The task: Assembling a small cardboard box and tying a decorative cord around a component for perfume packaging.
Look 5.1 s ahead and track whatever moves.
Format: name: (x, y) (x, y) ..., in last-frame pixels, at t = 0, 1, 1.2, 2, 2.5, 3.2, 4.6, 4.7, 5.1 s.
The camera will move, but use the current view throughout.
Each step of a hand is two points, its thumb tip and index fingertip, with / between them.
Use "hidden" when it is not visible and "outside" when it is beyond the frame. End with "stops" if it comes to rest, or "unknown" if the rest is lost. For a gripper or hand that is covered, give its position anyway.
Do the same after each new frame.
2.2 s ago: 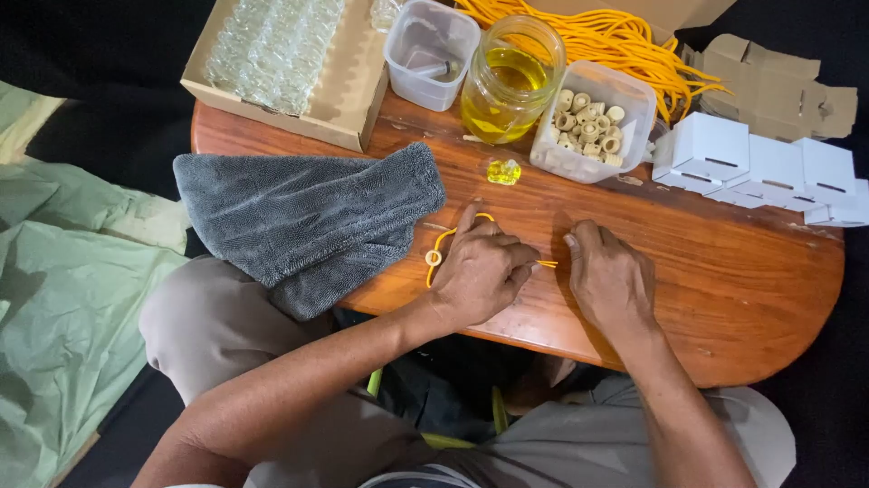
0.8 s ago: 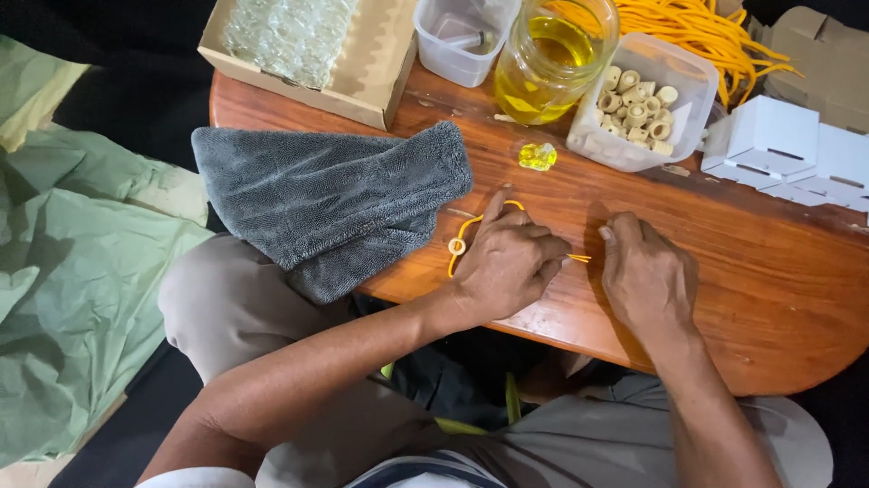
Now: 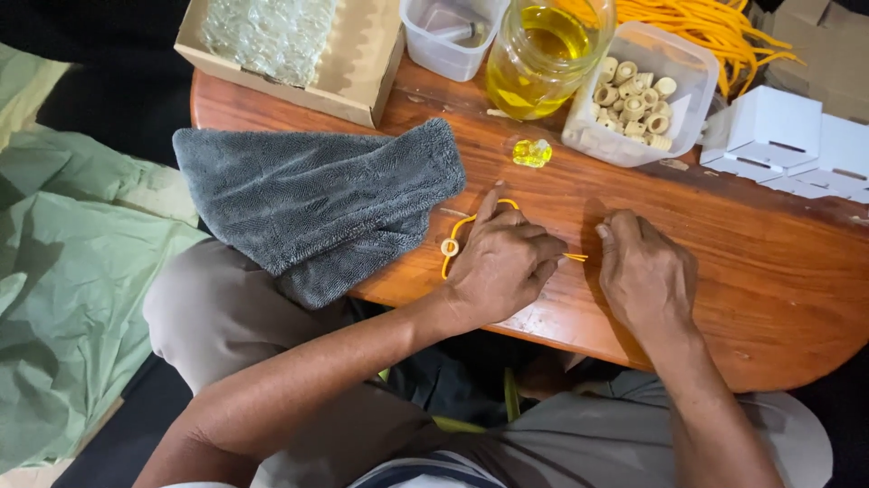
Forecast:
orange cord with wooden cap: (449, 247) (450, 246) (450, 246) (450, 246) (446, 238) (561, 215) (458, 204) stops
left hand: (556, 261)/(560, 254) (560, 261)/(563, 252) (557, 255)/(558, 248) (559, 253)/(560, 245) (560, 251)/(558, 249) (516, 221)/(497, 227) (566, 253)/(574, 249) (567, 249)/(574, 246) (564, 246)/(574, 241)
right hand: (602, 230)/(615, 240) (612, 222)/(597, 223) (569, 253)/(574, 238) (581, 242)/(572, 242) (599, 233)/(589, 239) (715, 237)/(685, 229) (661, 223)/(647, 231) (690, 212)/(678, 219) (679, 96)/(664, 87)

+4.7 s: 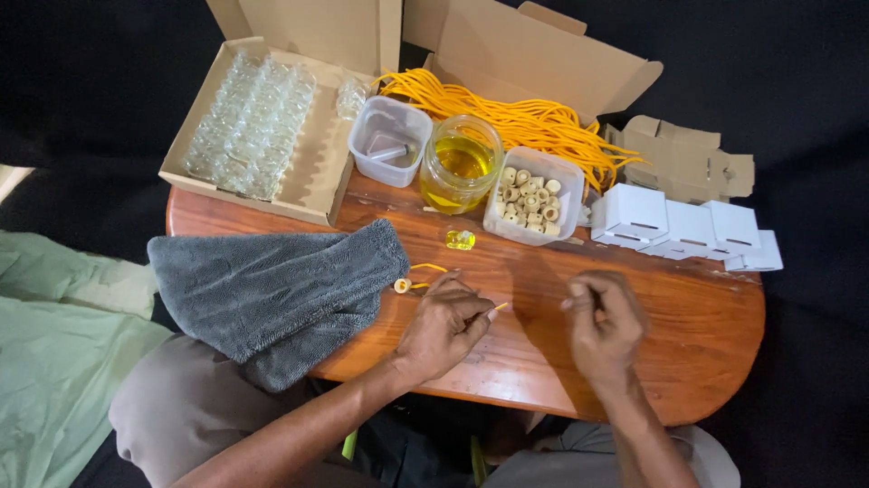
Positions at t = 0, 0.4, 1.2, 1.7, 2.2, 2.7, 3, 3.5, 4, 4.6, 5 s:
orange cord with wooden cap: (402, 286) (403, 283) (407, 282) (406, 283) (404, 284) (407, 282) (407, 282) (408, 282) (408, 281) (417, 291) (535, 325)
small wooden bead: hidden hidden hidden hidden hidden (522, 292) (509, 302) (509, 303) (500, 305) (512, 330) (504, 326)
left hand: (491, 317)/(497, 315) (488, 315)/(496, 311) (493, 307)/(495, 307) (493, 306)/(495, 306) (489, 303)/(492, 308) (493, 320)/(495, 315) (492, 320)/(496, 315) (494, 317)/(494, 316) (491, 314)/(496, 310) (514, 335)/(511, 327) (493, 315)/(496, 306)
right hand: (580, 281)/(573, 286) (554, 199)/(543, 193) (539, 183)/(528, 190) (527, 208)/(527, 210) (526, 201)/(522, 203) (531, 291)/(522, 281) (513, 300)/(507, 293) (513, 300)/(505, 296) (501, 308)/(501, 299) (519, 324)/(520, 327) (662, 314)/(648, 320)

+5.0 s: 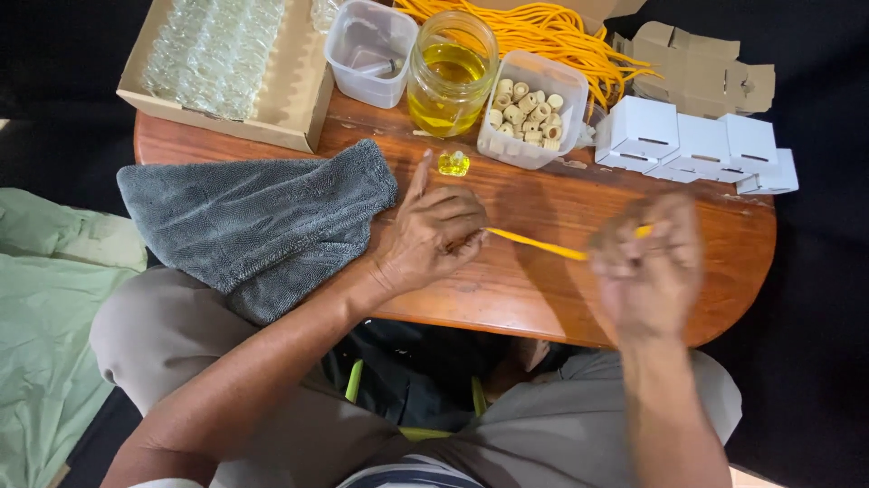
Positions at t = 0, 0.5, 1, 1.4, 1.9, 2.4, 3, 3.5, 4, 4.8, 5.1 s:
orange cord with wooden cap: (530, 241) (519, 246) (491, 242) (489, 235) (488, 237) (486, 238) (492, 242) (483, 249) (500, 241) (491, 229) (495, 222)
small wooden bead: (498, 246) (489, 244) (502, 238) (501, 236) (500, 238) (498, 241) (503, 242) hidden hidden (501, 227) (505, 218)
left hand: (485, 236)/(489, 227) (492, 251)/(495, 244) (498, 253)/(484, 245) (496, 247)/(494, 234) (483, 248)/(493, 229) (488, 255)/(499, 219) (492, 257)/(502, 230) (496, 259)/(502, 237) (494, 246)/(503, 238) (472, 215)/(475, 193) (455, 192)/(426, 177)
right hand: (668, 214)/(652, 226) (600, 202)/(614, 184) (515, 238)/(507, 237) (510, 244)/(509, 236) (505, 246)/(502, 242) (500, 246)/(497, 241) (507, 241)/(499, 233) (497, 250)/(491, 252) (515, 236)/(509, 233) (487, 236)/(494, 221) (494, 229)/(496, 204)

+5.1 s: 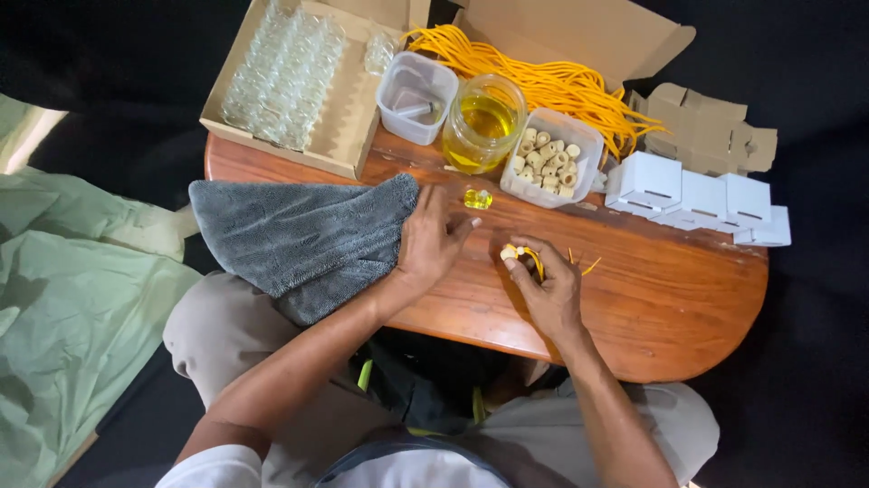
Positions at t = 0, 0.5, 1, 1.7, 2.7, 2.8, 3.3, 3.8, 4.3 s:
orange cord with wooden cap: (511, 253) (509, 247) (521, 212) (514, 223) (524, 223) (514, 232) (513, 233) (518, 247) (589, 272)
small glass bottle of yellow perfume: (478, 199) (480, 209) (489, 219) (495, 228) (491, 217) (487, 213) (491, 224) (497, 243) (496, 252)
small wooden bead: (520, 251) (519, 244) (531, 210) (525, 220) (535, 224) hidden hidden hidden hidden
left hand: (477, 222)/(453, 207) (482, 221)/(478, 202) (497, 228)/(488, 218) (499, 236)/(499, 221) (493, 229)/(490, 208) (490, 226)/(492, 193) (492, 237)/(500, 194) (503, 272)/(507, 208) (498, 271)/(507, 221)
right hand: (509, 259)/(513, 238) (506, 253)/(508, 235) (522, 216)/(516, 197) (515, 226)/(509, 209) (522, 231)/(522, 216) (505, 232)/(505, 219) (507, 235)/(510, 224) (513, 251)/(517, 243) (512, 254)/(514, 245)

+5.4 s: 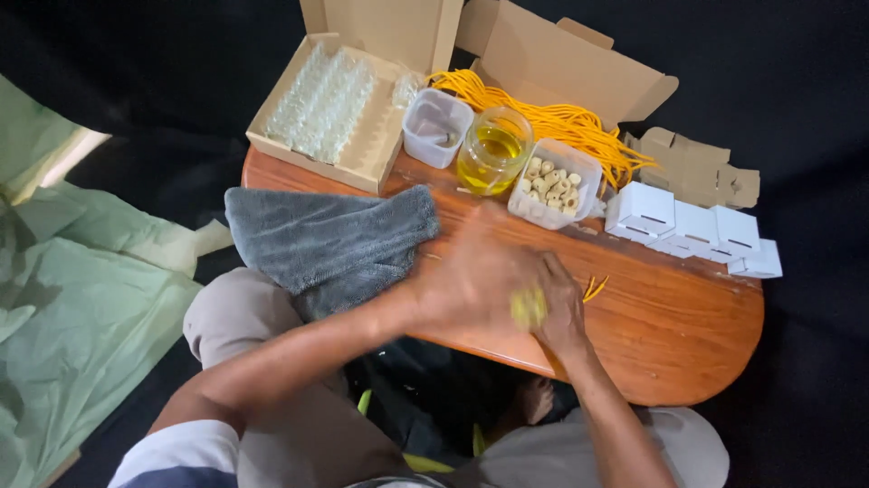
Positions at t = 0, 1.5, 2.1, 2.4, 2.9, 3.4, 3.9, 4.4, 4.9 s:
orange cord with wooden cap: (592, 290) (516, 265) (514, 266) (594, 294) (594, 292) (595, 293) (517, 264) stops
small glass bottle of yellow perfume: (528, 306) (493, 228) (495, 233) (510, 265) (508, 259) (520, 286) (494, 229) (522, 324) (496, 243)
left hand: (495, 254)/(488, 216) (503, 251)/(502, 216) (501, 280)/(507, 249) (500, 267)/(495, 239) (508, 271)/(484, 259) (522, 327)/(508, 300) (501, 256)/(499, 218) (520, 321)/(502, 302) (500, 276)/(509, 239)

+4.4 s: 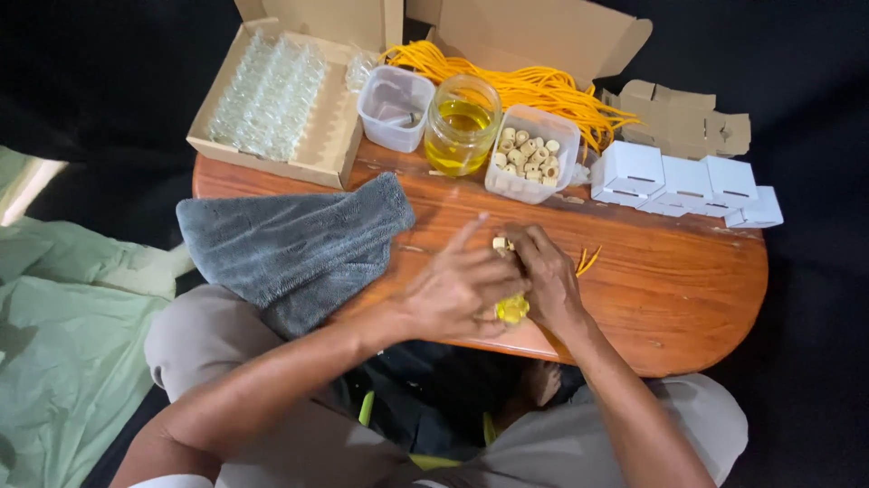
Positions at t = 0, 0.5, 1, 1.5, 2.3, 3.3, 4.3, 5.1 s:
orange cord with wooden cap: (501, 244) (500, 243) (519, 234) (512, 250) (505, 246) stops
small glass bottle of yellow perfume: (512, 308) (475, 223) (481, 240) (490, 255) (487, 255) stops
left hand: (509, 304)/(488, 285) (483, 258)/(489, 216) (491, 256)/(494, 216) (493, 268)/(504, 217) (495, 268)/(499, 209) (494, 269)/(498, 212) (496, 268)/(498, 213) (491, 267)/(496, 222)
right hand: (501, 255)/(498, 240) (504, 249)/(503, 243) (519, 239)/(516, 223) (516, 255)/(509, 238) (501, 251)/(518, 249) (496, 259)/(512, 249) (500, 256)/(512, 253) (504, 258)/(504, 255)

